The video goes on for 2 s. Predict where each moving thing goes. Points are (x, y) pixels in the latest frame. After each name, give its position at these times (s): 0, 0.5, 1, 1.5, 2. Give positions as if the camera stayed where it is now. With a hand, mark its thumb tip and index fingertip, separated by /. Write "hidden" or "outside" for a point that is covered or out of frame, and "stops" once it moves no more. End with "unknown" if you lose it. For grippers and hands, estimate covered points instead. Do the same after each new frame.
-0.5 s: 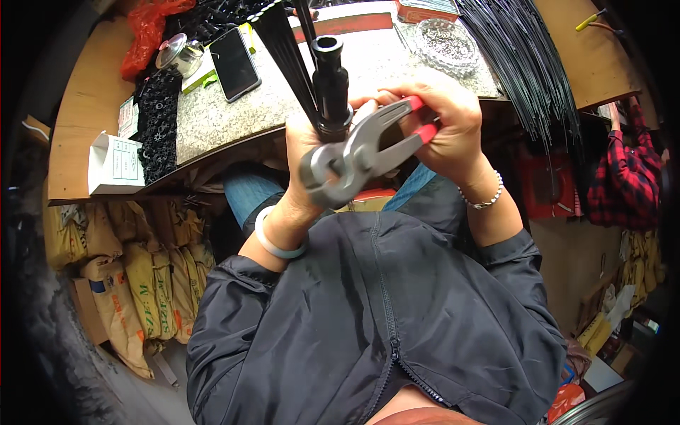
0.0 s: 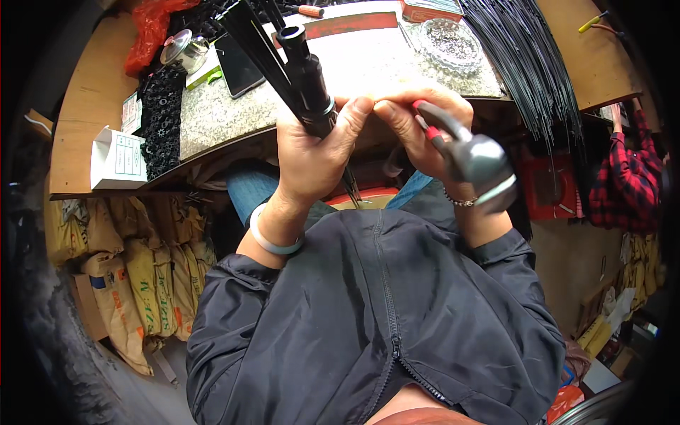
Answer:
red-handled metal pincers: (467, 155) (428, 199) (388, 236) (357, 238) (346, 229)
left hand: (363, 102)/(363, 108) (365, 101)/(368, 99) (356, 97)/(366, 83) (356, 98)/(364, 81) (354, 105)/(360, 89)
right hand: (381, 112)/(380, 100) (377, 98)/(384, 92) (354, 116)/(364, 107) (330, 127)/(341, 114) (326, 125)/(337, 112)

